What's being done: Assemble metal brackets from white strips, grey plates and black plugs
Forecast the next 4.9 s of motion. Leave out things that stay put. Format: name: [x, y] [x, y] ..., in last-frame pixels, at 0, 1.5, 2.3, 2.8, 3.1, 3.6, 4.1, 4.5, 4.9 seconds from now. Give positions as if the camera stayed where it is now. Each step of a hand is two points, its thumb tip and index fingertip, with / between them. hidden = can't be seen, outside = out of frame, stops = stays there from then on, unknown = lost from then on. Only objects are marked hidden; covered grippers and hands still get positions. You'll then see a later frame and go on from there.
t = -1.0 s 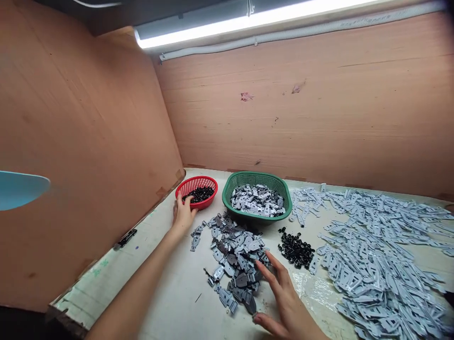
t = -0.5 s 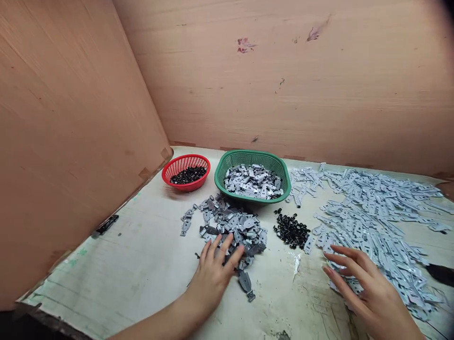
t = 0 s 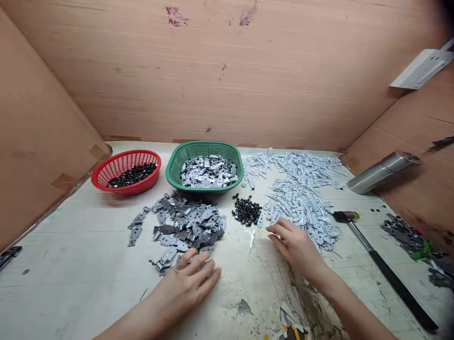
grey plate: hidden [249, 264] [252, 258] [246, 244] [242, 246] [241, 247] [239, 246] [247, 255] [246, 254]
black plug axle: hidden hidden [260, 226] [257, 224] [248, 237] [237, 247] [235, 247] [238, 257] [237, 256]
left hand: [207, 275]/[218, 273] [244, 268]/[242, 264] [248, 256]/[240, 254] [241, 246]/[235, 253] [242, 247]/[236, 254] [239, 246]/[235, 255] [239, 245]/[235, 254] [242, 255]/[235, 259] [240, 254]/[233, 259]
right hand: [273, 233]/[268, 234] [259, 225]/[257, 228] [267, 229]/[263, 231] [264, 226]/[261, 227] [253, 243]/[250, 246] [245, 250]/[243, 254] [246, 250]/[242, 253] [236, 218]/[236, 217] [240, 216]/[235, 218]

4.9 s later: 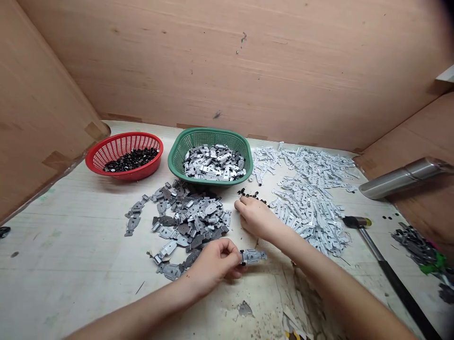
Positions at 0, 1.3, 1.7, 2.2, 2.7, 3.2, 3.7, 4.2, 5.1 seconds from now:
grey plate: [253, 256] [254, 253] [251, 250] [250, 245] [254, 233] [256, 234] [256, 234] [255, 234] hidden
white strip: hidden hidden hidden [286, 225] [268, 224] [259, 230] [257, 232] [256, 231] hidden
black plug axle: [242, 257] [244, 255] [242, 251] [240, 246] [245, 233] [246, 233] [247, 232] [246, 233] hidden
black plug axle: hidden [263, 253] [261, 250] [259, 244] [262, 233] hidden hidden hidden hidden
left hand: [246, 256]/[237, 259] [249, 249]/[238, 256] [247, 246]/[236, 254] [245, 241]/[236, 248] [251, 230]/[242, 234] [251, 229]/[242, 235] [253, 231]/[243, 236] [252, 230]/[243, 235] [222, 208]/[221, 195]
right hand: [246, 212]/[240, 214] [279, 254]/[272, 244] [273, 217]/[270, 220] [291, 227]/[289, 230] [279, 223]/[273, 220] [272, 224]/[267, 226] [267, 226]/[263, 228] [267, 227]/[266, 235] [239, 154]/[249, 168]

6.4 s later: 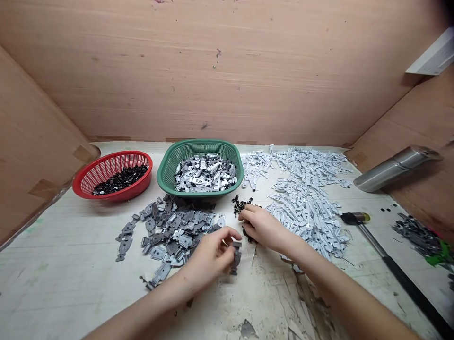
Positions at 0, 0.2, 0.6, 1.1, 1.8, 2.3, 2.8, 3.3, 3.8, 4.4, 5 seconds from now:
grey plate: [235, 258] [239, 257] [242, 277] [248, 249] [245, 251] [248, 255] [248, 258] [246, 256] [244, 251] [243, 252] [247, 254]
black plug axle: hidden hidden hidden [256, 244] [240, 253] [237, 255] [237, 258] [236, 255] stops
black plug axle: hidden hidden hidden hidden hidden hidden hidden [243, 227] [254, 249] [254, 251] [256, 255]
left hand: [236, 249]/[241, 247] [232, 260]/[243, 260] [243, 263]/[240, 265] [242, 243]/[237, 253] [245, 251]/[236, 258] [238, 253]/[233, 255] [238, 254]/[233, 256] [237, 253]/[233, 254] [239, 248]/[233, 253] [238, 246]/[230, 252] [240, 246]/[233, 253]
right hand: [247, 223]/[242, 223] [241, 219]/[239, 222] [249, 218]/[243, 220] [262, 243]/[257, 244] [248, 260]/[244, 264] [248, 235]/[248, 235] [245, 230]/[246, 231] [249, 223]/[249, 227] [260, 247]/[258, 252] [261, 256]/[258, 260] [272, 268]/[262, 253]

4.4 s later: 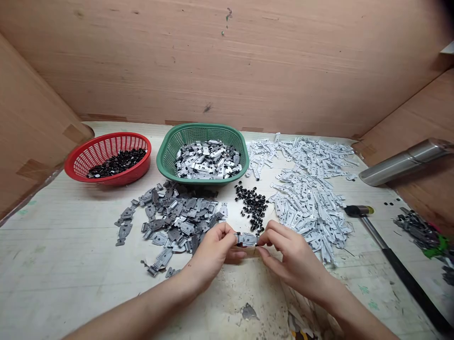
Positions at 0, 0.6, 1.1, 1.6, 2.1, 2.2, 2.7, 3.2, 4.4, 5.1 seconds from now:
white strip: hidden hidden hidden [268, 252] [281, 246] [276, 235] [271, 230] [252, 237] [246, 243] [241, 241]
left hand: [241, 234]/[233, 239] [243, 235]/[237, 241] [243, 235]/[235, 242] [239, 231]/[233, 238] [239, 233]/[233, 239] [239, 234]/[233, 239] [242, 232]/[235, 238] [242, 234]/[235, 240] [255, 247]/[248, 239] [254, 244]/[249, 236]
right hand: [265, 245]/[262, 248] [276, 257]/[267, 242] [292, 246]/[288, 248] [282, 251]/[268, 242] [288, 247]/[282, 250] [286, 243]/[285, 249] [279, 242]/[286, 247] [262, 237]/[273, 245] [258, 244]/[263, 252] [255, 243]/[261, 253]

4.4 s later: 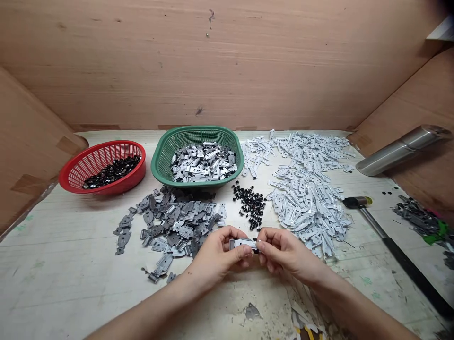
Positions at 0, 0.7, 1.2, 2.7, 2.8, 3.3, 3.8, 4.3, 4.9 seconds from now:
grey plate: hidden hidden hidden [234, 232] [235, 231] [239, 226] [243, 229] [242, 231] [250, 231]
black plug axle: hidden hidden hidden hidden [260, 209] [263, 226] [247, 224] [241, 231] [239, 233]
left hand: [253, 247]/[246, 239] [251, 244]/[247, 236] [258, 257]/[253, 249] [228, 233]/[227, 225] [228, 232]/[228, 226] [237, 223]/[239, 218] [238, 224]/[235, 228] [243, 230]/[239, 238] [239, 231]/[234, 240]
right hand: [256, 243]/[261, 251] [253, 242]/[260, 252] [251, 249]/[257, 258] [264, 211]/[257, 210] [265, 210]/[259, 211] [266, 218]/[263, 218] [255, 233]/[249, 234] [254, 239]/[244, 240] [271, 221]/[265, 220]

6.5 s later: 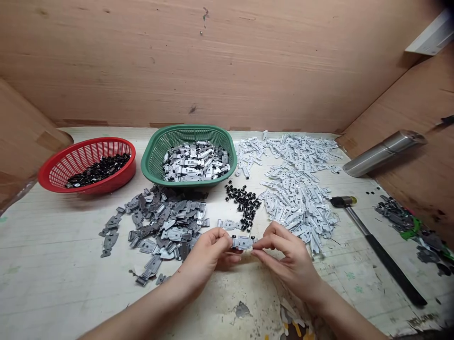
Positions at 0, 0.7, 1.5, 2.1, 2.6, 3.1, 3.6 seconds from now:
grey plate: [243, 243] [242, 241] [240, 234] [238, 233] [229, 221] [234, 228] [236, 231]
white strip: hidden hidden [278, 244] [263, 227] [244, 257] stops
black plug axle: [233, 243] [233, 241] [229, 234] [228, 234] [219, 222] [224, 229] [226, 231]
black plug axle: [253, 242] [253, 242] [250, 235] [248, 232] [250, 229] [252, 227] [246, 231]
left hand: [237, 237]/[228, 244] [235, 235]/[229, 242] [231, 229]/[226, 238] [231, 229]/[224, 238] [221, 219]/[217, 226] [226, 225]/[221, 233] [227, 229]/[222, 235]
right hand: [258, 249]/[255, 250] [264, 250]/[257, 243] [294, 248]/[292, 250] [276, 227]/[279, 236] [256, 246]/[258, 247] [259, 227]/[254, 228] [255, 236]/[251, 234]

